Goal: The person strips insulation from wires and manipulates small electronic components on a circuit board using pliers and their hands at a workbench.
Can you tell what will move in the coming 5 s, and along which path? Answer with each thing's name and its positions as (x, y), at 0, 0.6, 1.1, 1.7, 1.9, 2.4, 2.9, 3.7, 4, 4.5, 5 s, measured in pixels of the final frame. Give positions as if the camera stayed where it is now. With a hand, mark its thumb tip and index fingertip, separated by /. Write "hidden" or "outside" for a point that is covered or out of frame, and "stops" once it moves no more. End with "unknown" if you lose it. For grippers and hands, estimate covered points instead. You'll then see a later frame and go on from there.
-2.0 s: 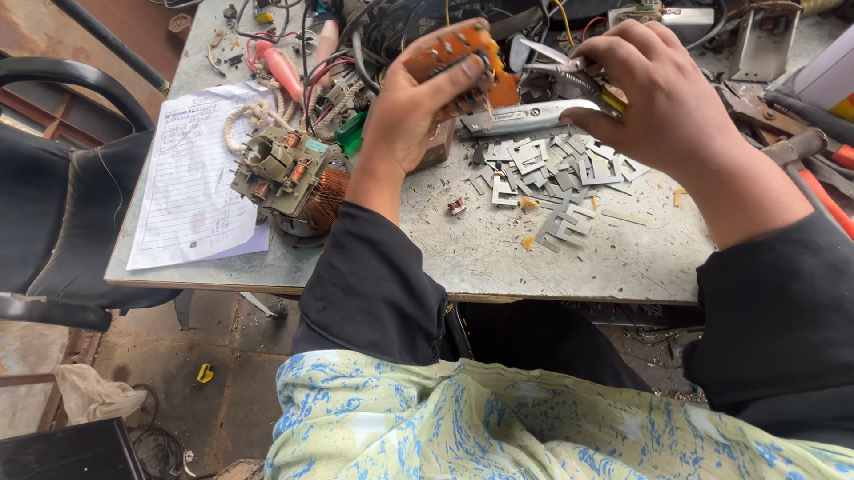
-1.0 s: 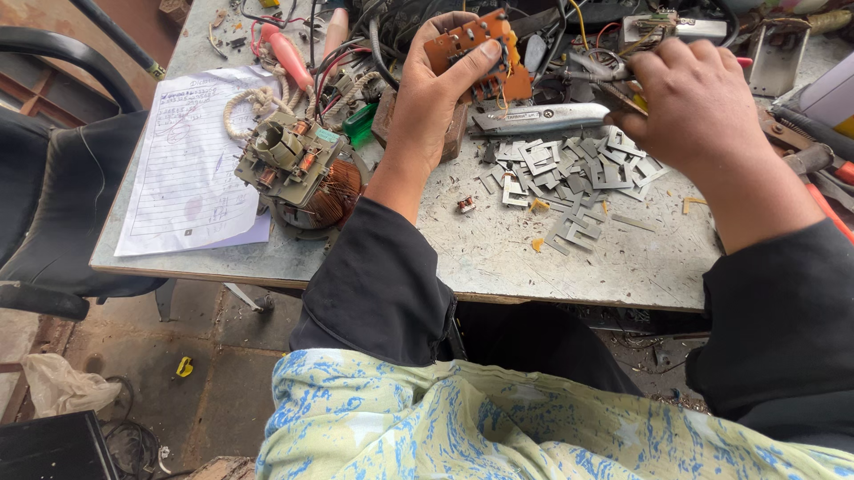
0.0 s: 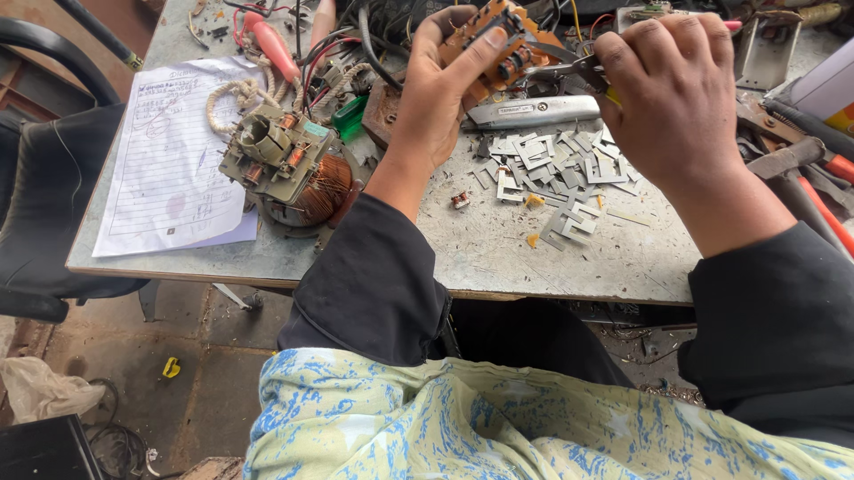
orange circuit board: (502, 48) (493, 55) (500, 58) (514, 87) (530, 75) (538, 38) (517, 12) (524, 33) (533, 28) (534, 50) (518, 7)
pliers with yellow and red handles: (587, 73) (584, 86) (579, 99) (584, 94) (603, 78) (608, 77) (595, 85) (594, 90) (605, 82) (609, 72) (596, 81)
left hand: (489, 43)/(474, 15) (492, 53)/(482, 21) (488, 42)/outside (485, 55)/(506, 68) (493, 63)/(515, 66) (521, 67)/(521, 47) (498, 45)/(494, 3) (501, 55)/(513, 4) (502, 59)/(522, 8) (522, 84)/outside (470, 24)/outside
right hand: (615, 92)/(614, 62) (597, 97)/(599, 73) (564, 130)/(560, 110) (567, 132)/(558, 113) (585, 118)/(574, 105) (585, 117)/(576, 92) (574, 127)/(572, 98) (571, 130)/(572, 86) (580, 117)/(579, 81) (583, 105)/(587, 62) (572, 108)/(584, 59)

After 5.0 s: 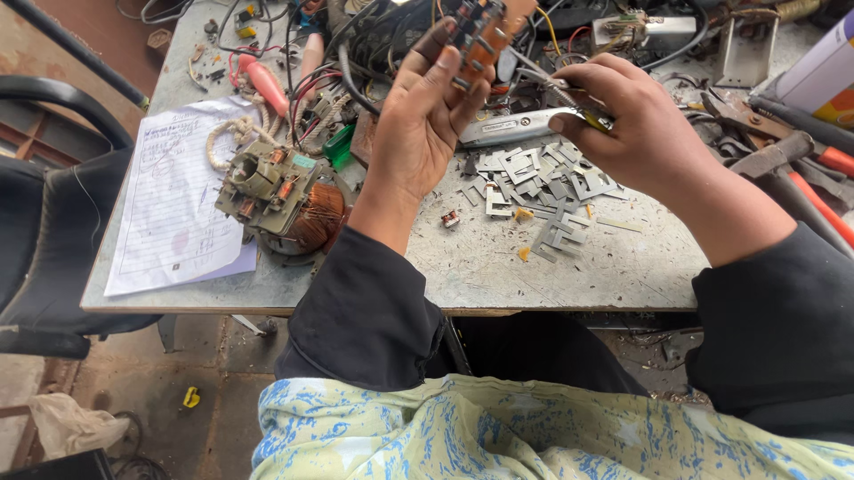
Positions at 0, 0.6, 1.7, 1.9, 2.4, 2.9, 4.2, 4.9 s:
orange circuit board: (488, 37) (491, 76) (510, 73) (516, 83) (486, 53) (496, 68) (492, 76) (492, 77)
pliers with yellow and red handles: (571, 99) (574, 106) (570, 118) (603, 83) (588, 86) (589, 75) (574, 105) (587, 76)
left hand: (444, 57)/(456, 27) (488, 109)/(491, 30) (527, 130)/(513, 53) (534, 133)/(517, 63) (514, 99)/(484, 51) (511, 99)/(496, 61) (500, 90)/(502, 59) (500, 88)/(500, 59)
right hand: (550, 125)/(558, 79) (565, 118)/(570, 75) (552, 124)/(557, 99) (570, 104)/(584, 90) (596, 104)/(599, 68) (620, 93)/(609, 58) (566, 120)/(571, 103) (619, 90)/(606, 61)

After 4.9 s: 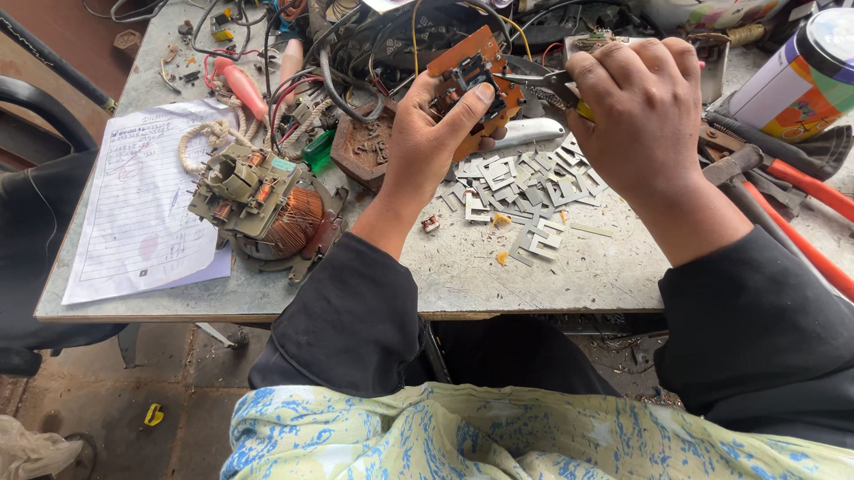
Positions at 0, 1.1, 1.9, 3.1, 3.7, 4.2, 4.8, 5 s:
orange circuit board: (475, 85) (478, 97) (481, 100) (466, 79) (526, 108) (502, 101) (491, 98) (502, 113)
pliers with yellow and red handles: (563, 88) (566, 101) (562, 109) (619, 98) (685, 94) stops
left hand: (483, 96)/(482, 69) (491, 108)/(489, 82) (480, 110)/(490, 78) (477, 104)/(473, 82) (529, 136)/(528, 104) (507, 129)/(512, 102) (497, 127)/(500, 100) (504, 142)/(505, 108)
right hand: (593, 102)/(581, 75) (574, 113)/(580, 86) (550, 131)/(549, 110) (598, 109)/(624, 64) (576, 82)/(568, 83) (550, 71)/(539, 75) (548, 123)/(536, 106) (557, 108)/(546, 96)

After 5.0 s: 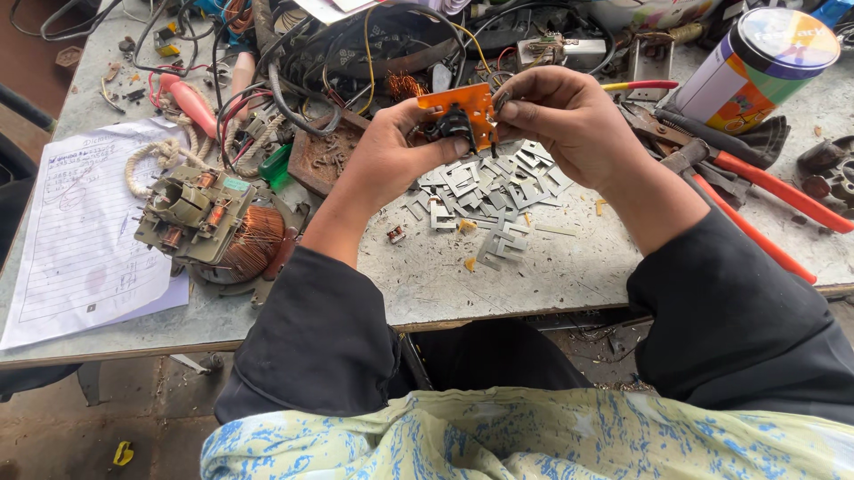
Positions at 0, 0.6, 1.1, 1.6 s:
orange circuit board: (459, 117) (469, 139) (458, 132) (461, 120)
left hand: (464, 147)/(463, 112) (473, 164)/(479, 132) (458, 159)/(468, 123) (466, 149)/(467, 116)
right hand: (513, 110)/(501, 98) (508, 118)/(499, 103) (554, 90)/(528, 79) (509, 122)/(507, 110)

